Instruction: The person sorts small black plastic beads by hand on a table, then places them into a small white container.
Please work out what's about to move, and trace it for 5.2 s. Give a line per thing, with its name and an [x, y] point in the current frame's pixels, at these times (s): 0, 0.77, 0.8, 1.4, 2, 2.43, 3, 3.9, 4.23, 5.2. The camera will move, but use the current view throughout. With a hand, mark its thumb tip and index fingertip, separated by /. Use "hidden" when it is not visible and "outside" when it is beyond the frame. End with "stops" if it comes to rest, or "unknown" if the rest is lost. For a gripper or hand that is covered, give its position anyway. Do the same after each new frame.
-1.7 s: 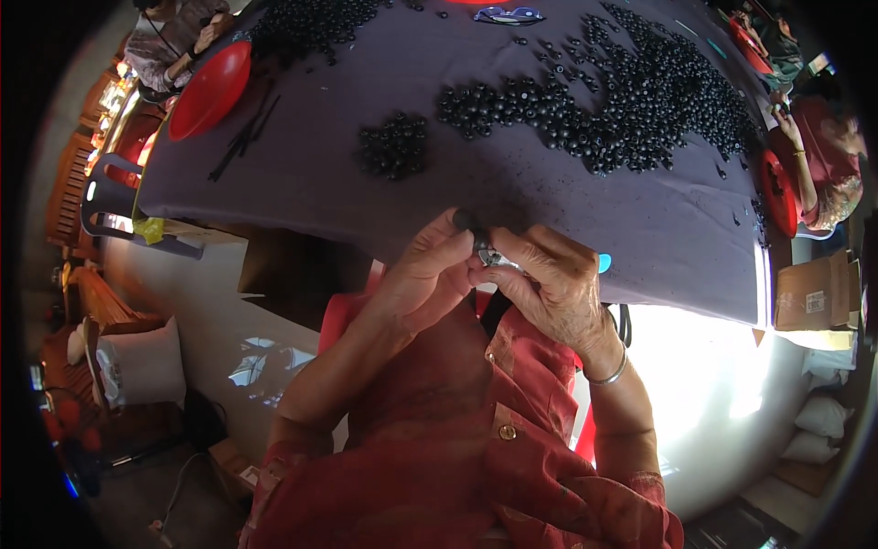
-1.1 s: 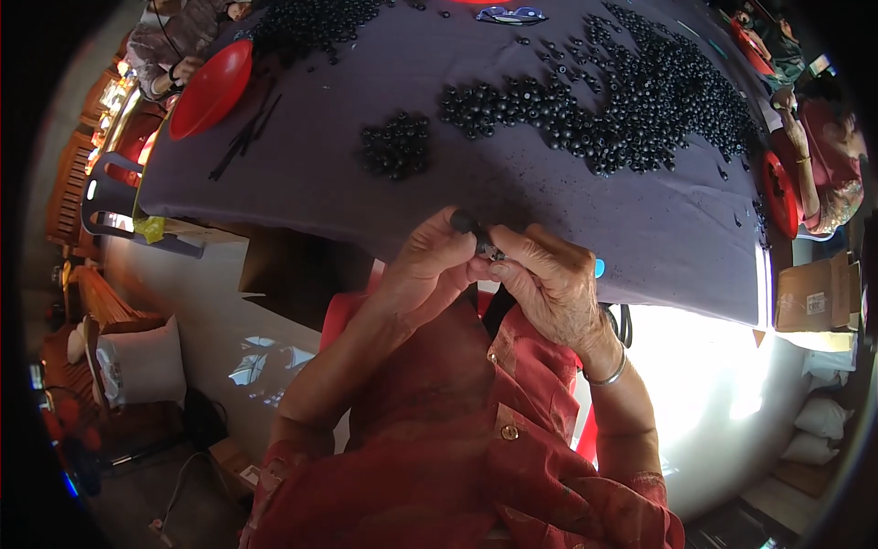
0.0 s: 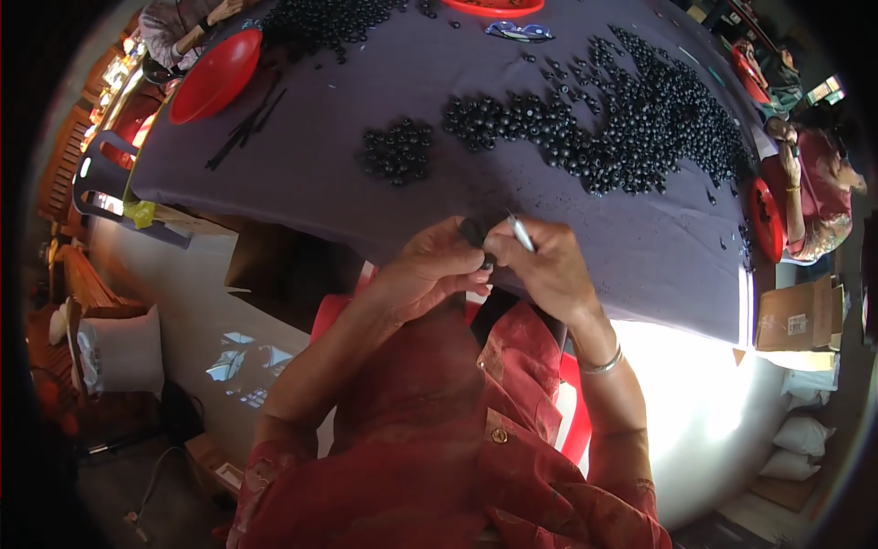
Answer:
craft knife with blue handle: [524, 236] [520, 198] [519, 210] [531, 260] [538, 254] [527, 273] [538, 267] [506, 271] [502, 264] [537, 253]
black plastic bead: hidden [493, 214] [493, 214] [493, 252] [489, 262] [492, 265] [488, 269] [476, 251] [477, 251] [493, 270]
left hand: [474, 249]/[479, 235] [470, 220]/[465, 216] [476, 222]/[471, 217] [478, 243]/[482, 233] [480, 256]/[485, 237] [481, 258]/[485, 242] [481, 255]/[488, 246] [463, 235]/[465, 227] [463, 235]/[467, 227] [477, 249]/[480, 231]
right hand: [495, 237]/[493, 246] [511, 207]/[520, 197] [508, 216]/[516, 205] [490, 265]/[496, 247] [494, 261]/[494, 251] [481, 277]/[498, 263] [491, 268]/[496, 258] [484, 280]/[491, 248] [487, 274]/[494, 245] [510, 249]/[516, 249]

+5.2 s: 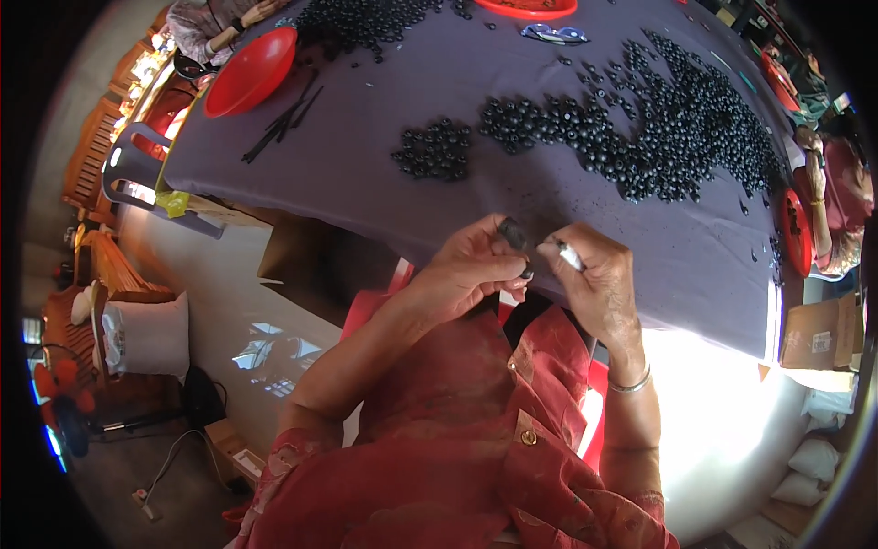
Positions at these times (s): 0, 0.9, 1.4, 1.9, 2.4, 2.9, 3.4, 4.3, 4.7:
craft knife with blue handle: [571, 257] [582, 236] [582, 235] [581, 234] [579, 234] [573, 234] [574, 232] [571, 234] [579, 232]
small heap of black beads: [434, 150] [453, 136] [417, 145] hidden hidden hidden hidden hidden hidden
handful of black beads: [527, 124] [527, 124] [527, 124] [527, 124] [527, 124] [527, 124] [527, 124] [546, 117] [560, 153]
left hand: [511, 251]/[514, 233] [482, 155]/[467, 119] [436, 150]/[424, 129] [312, 197]/[299, 189] [452, 177]/[432, 147] [384, 195]/[381, 185] [381, 181]/[371, 162] [574, 155]/[567, 123] [566, 190]/[569, 159]
right hand: [544, 252]/[550, 251] [569, 236]/[584, 236] [569, 234]/[586, 236] unknown

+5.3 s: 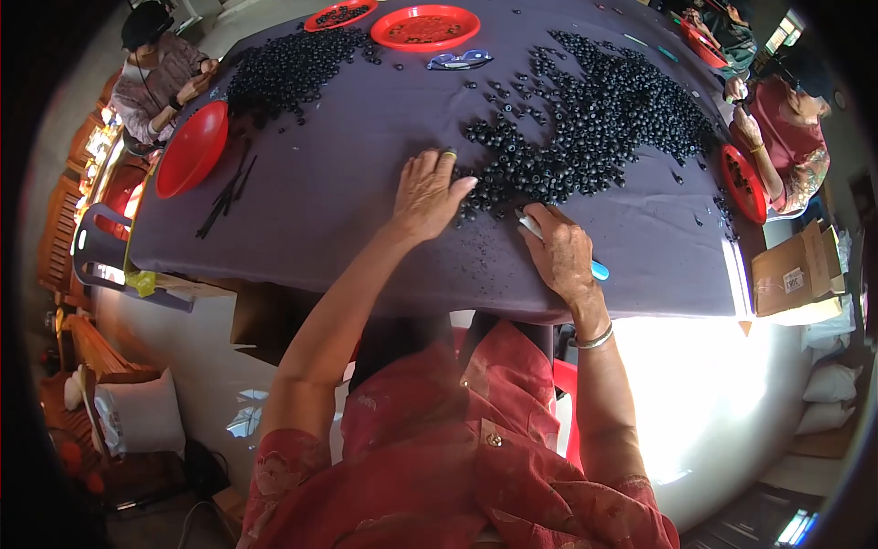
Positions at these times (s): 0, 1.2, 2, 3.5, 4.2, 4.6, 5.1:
craft knife with blue handle: [532, 228] [485, 243] [461, 303] [458, 285] [485, 289] [529, 239] [516, 240]
black plastic bead: hidden hidden hidden [433, 276] [453, 288] [419, 255] [389, 225]
left hand: [468, 180]/[448, 151] [455, 240]/[458, 228] [430, 296]/[437, 270] [424, 272]/[429, 261] [443, 282]/[453, 265] [427, 263]/[426, 255] [360, 202]/[348, 191]
right hand: [528, 231]/[532, 218] [480, 247]/[492, 235] [442, 316]/[446, 294] [452, 300]/[453, 270] [455, 301]/[459, 278] [517, 241]/[525, 238] [487, 234]/[495, 228]

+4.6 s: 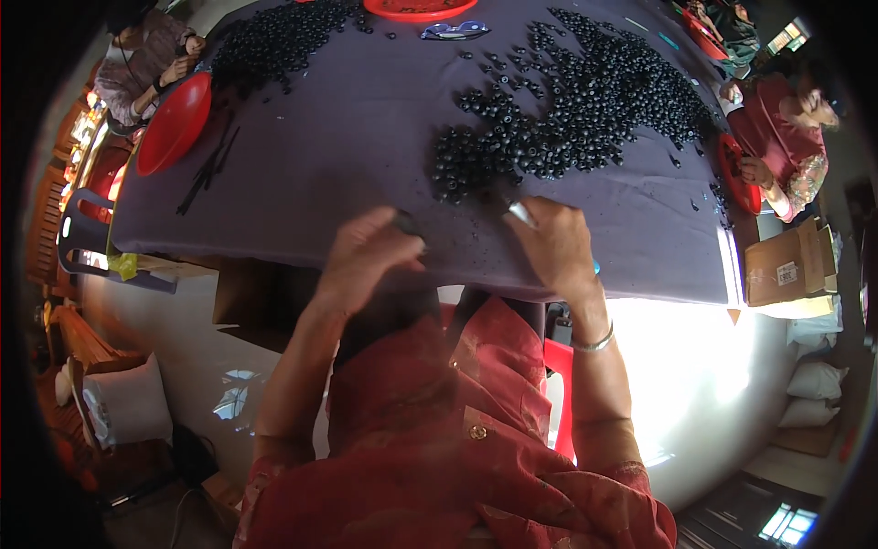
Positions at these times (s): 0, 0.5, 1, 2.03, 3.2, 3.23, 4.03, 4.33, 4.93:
craft knife with blue handle: [523, 215] [508, 217] [451, 270] [459, 282] [496, 255] [496, 256] [544, 186] [524, 181] [491, 258]
black plastic bead: [408, 231] [374, 199] [351, 176] stops
black plastic bead: hidden hidden hidden [428, 285] [456, 264] [456, 265] hidden hidden hidden
left hand: [415, 238]/[414, 230] [345, 175]/[333, 164] [428, 252]/[430, 235] [419, 282]/[432, 250] [428, 256]/[435, 243] [428, 257]/[433, 243] [308, 112]/[301, 109] [421, 203]/[421, 198] [451, 248]/[457, 233]
right hand: [510, 217]/[518, 214] [478, 210]/[486, 203] [444, 273]/[445, 258] [433, 310]/[430, 286] [448, 286]/[446, 257] [447, 285]/[445, 257] [531, 192]/[540, 181] [512, 192]/[520, 173] [460, 256]/[468, 245]

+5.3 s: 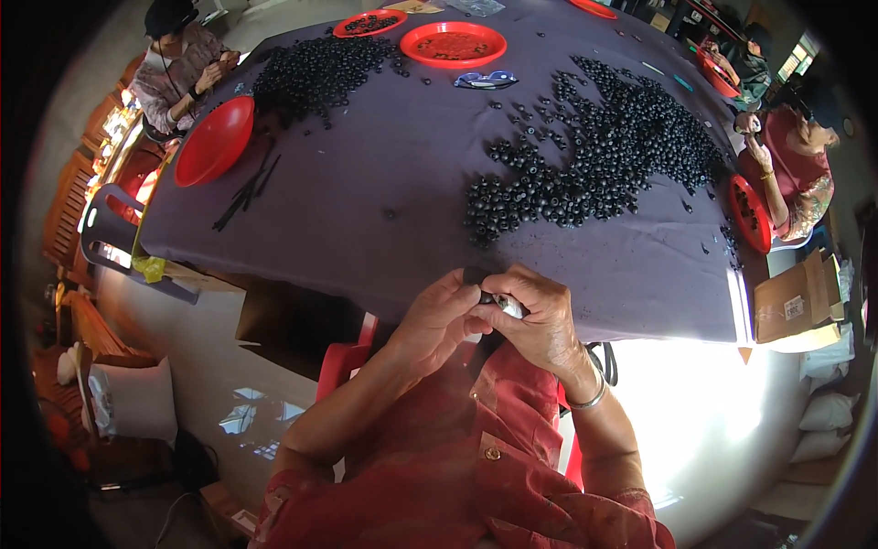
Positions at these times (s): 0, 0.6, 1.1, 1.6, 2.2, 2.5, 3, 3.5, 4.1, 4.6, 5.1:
craft knife with blue handle: [510, 306] [522, 298] [512, 302] [491, 309] [483, 304] [485, 301] [524, 303] [518, 298] [518, 243] [508, 257] [512, 300]
black plastic bead: [486, 298] [482, 305] [467, 297] [467, 297] [465, 295] [466, 291] [475, 301] [482, 312] [422, 245] [389, 207] [389, 207]
black plastic bead: hidden hidden hidden hidden hidden hidden hidden hidden hidden [483, 259] [477, 301]
left hand: [476, 286]/[484, 281] [469, 300]/[476, 285] [453, 287]/[457, 280] [453, 288]/[459, 279] [450, 287]/[454, 276] [453, 289]/[455, 277] [462, 298]/[464, 286] [470, 309]/[475, 289] [393, 215]/[387, 216] [442, 254]/[443, 249] [470, 294]/[471, 277]
right hand: [479, 309]/[487, 291] [482, 314]/[481, 306] [490, 312]/[493, 281] [473, 323]/[482, 294] [469, 316]/[479, 290] [468, 313]/[474, 287] [489, 310]/[492, 281] [484, 306]/[480, 309] [507, 251]/[513, 242] [487, 268]/[490, 251] [476, 309]/[478, 287]

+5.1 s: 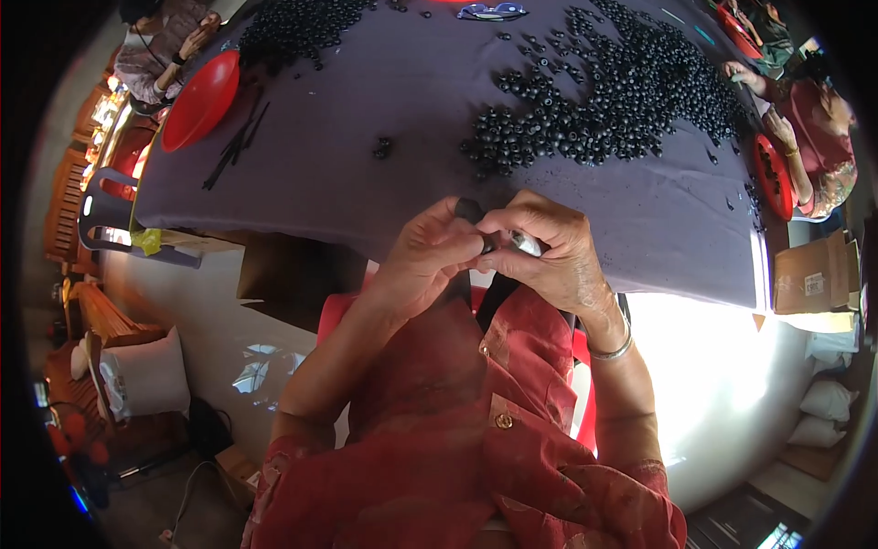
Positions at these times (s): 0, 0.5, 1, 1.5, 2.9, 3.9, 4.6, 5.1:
craft knife with blue handle: [527, 244] [536, 239] [527, 230] [499, 244] [537, 206] [494, 177] [492, 227] [488, 247]
black plastic bead: [487, 244] [487, 248] [475, 236] [467, 231] [486, 235] hidden hidden hidden
left hand: [479, 237]/[480, 217] [475, 237]/[479, 221] [464, 233]/[467, 212] [451, 232]/[451, 205] [474, 229]/[474, 206] [397, 146]/[389, 144] [466, 224]/[471, 214] [462, 244]/[470, 219]
right hand: [486, 254]/[488, 229] [488, 258]/[488, 242] [504, 241]/[505, 215] [480, 264]/[484, 231] [509, 212]/[504, 199] [493, 180]/[491, 169] [480, 236]/[483, 224] [471, 255]/[471, 232]

